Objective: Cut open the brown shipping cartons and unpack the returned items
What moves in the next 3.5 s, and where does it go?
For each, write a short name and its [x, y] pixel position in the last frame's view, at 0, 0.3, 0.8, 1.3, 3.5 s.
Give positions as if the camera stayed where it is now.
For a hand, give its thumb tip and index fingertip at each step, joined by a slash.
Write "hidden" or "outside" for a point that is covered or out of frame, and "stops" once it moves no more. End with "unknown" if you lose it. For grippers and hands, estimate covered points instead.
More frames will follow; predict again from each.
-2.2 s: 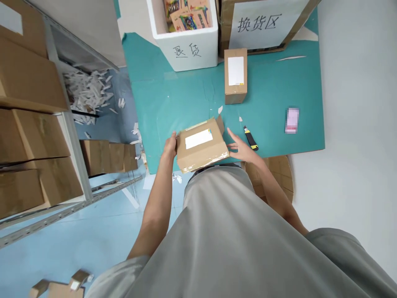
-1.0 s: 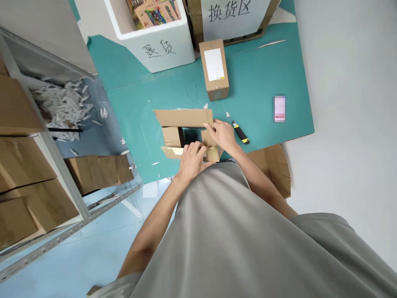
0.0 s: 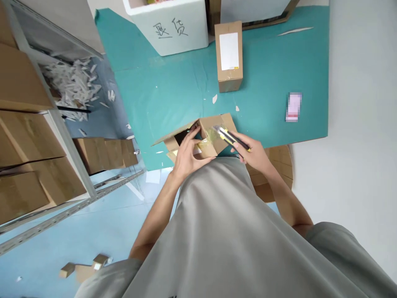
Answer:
black and yellow utility knife: [233, 139] [232, 146] [233, 148] [254, 127] [257, 125]
left hand: [215, 157]/[203, 142] [216, 158]/[203, 143] [219, 158]/[210, 144] [213, 154]/[213, 157] unknown
right hand: [235, 141]/[231, 130] [234, 151]/[227, 139] [234, 152]/[226, 141] [252, 129]/[251, 124] [239, 131]/[243, 130]

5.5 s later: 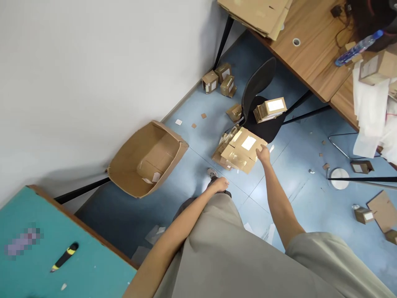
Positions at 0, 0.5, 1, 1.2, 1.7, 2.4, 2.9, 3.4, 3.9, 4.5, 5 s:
long brown carton with white label: outside outside outside outside outside outside outside [106, 297] [103, 263] [176, 211] [155, 210]
left hand: [229, 189]/[230, 186] [172, 205]/[168, 195] outside outside outside outside outside outside [103, 292]/[112, 277] [152, 227]/[160, 218] [138, 233]/[141, 225]
right hand: [257, 149]/[259, 145] [180, 179]/[178, 178] [76, 288]/[86, 268] outside outside [97, 286]/outside outside/[84, 293] [90, 289]/[101, 276] [110, 262]/[117, 249] [196, 225]/[198, 215] [172, 212]/[178, 210]

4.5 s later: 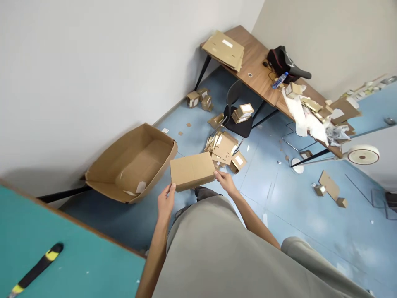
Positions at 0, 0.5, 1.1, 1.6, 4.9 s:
long brown carton with white label: [192, 171] [173, 173] outside outside outside
left hand: [174, 184]/[176, 183] [160, 192]/[159, 189] outside outside outside
right hand: [214, 170]/[211, 173] [192, 165]/[193, 171] outside/[97, 295] [113, 296]/[111, 293] outside

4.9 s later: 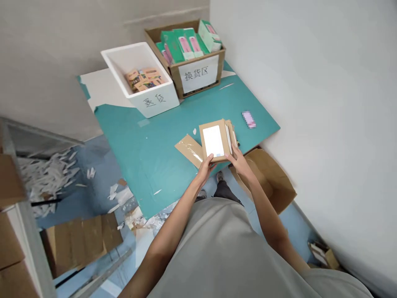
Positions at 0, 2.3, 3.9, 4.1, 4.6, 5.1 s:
long brown carton with white label: [190, 151] [154, 117] [193, 155] [194, 156] [194, 155] [197, 158]
small brown carton with white label: [213, 141] [176, 112] stops
brown carton with white label and yellowish tape: [231, 138] [189, 101] stops
left hand: [212, 154]/[214, 153] [175, 126]/[150, 128] [188, 171]/[184, 169] [188, 171]/[185, 171] [189, 176]/[187, 175] [180, 171]/[182, 173]
right hand: [224, 154]/[229, 141] [199, 135]/[201, 130] [209, 156]/[208, 155] [210, 154]/[210, 157] [213, 159]/[213, 160] [215, 150]/[214, 153]

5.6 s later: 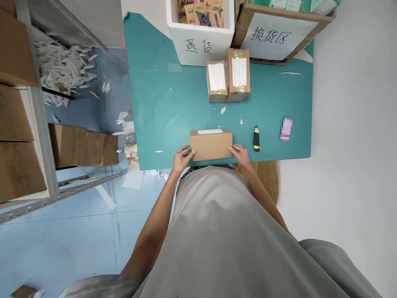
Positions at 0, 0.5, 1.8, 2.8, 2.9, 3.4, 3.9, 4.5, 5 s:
long brown carton with white label: [211, 145] [211, 145] [222, 142] [186, 142] [189, 142] [210, 137] stops
left hand: [195, 151]/[194, 149] [195, 158]/[195, 155] [231, 164]/[233, 151] [167, 146]/[169, 144] [168, 146]/[170, 145] [192, 141]/[190, 136] [194, 151]/[193, 145] [189, 135]/[189, 134] [192, 125]/[189, 128]
right hand: [228, 147]/[227, 147] [227, 155]/[225, 154] [244, 139]/[242, 142] [173, 166]/[170, 155] [183, 160]/[181, 147] [229, 138]/[229, 132] [226, 147]/[224, 144] [226, 130]/[226, 136] [226, 125]/[226, 131]

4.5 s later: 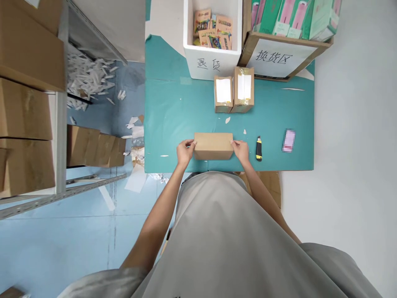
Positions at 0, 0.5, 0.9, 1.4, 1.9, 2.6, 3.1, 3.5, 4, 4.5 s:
black and yellow utility knife: [259, 148] [259, 148] [259, 148] [259, 148] [259, 148] [259, 147] [247, 142] [208, 145] [202, 146] [201, 145]
small brown carton with white label: [223, 94] [223, 94] [223, 94] [223, 94] [225, 93] [238, 94] stops
brown carton with white label and yellowish tape: [244, 89] [244, 89] [244, 89] [244, 89] [245, 87] [260, 90] stops
left hand: [195, 141]/[195, 140] [198, 133]/[195, 135] [197, 146]/[193, 145] [197, 138]/[191, 132] [224, 111]/[219, 104] [226, 127]/[215, 115] [205, 146]/[197, 135] [206, 148]/[202, 136] [206, 150]/[204, 136] [204, 152]/[204, 140]
right hand: [230, 139]/[229, 144] [230, 134]/[229, 140] [230, 148]/[229, 148] [232, 137]/[232, 135] [235, 103]/[246, 102] [252, 143]/[263, 139] [244, 142]/[242, 134] [213, 146]/[209, 143] [210, 147]/[209, 144] [210, 150]/[208, 147]

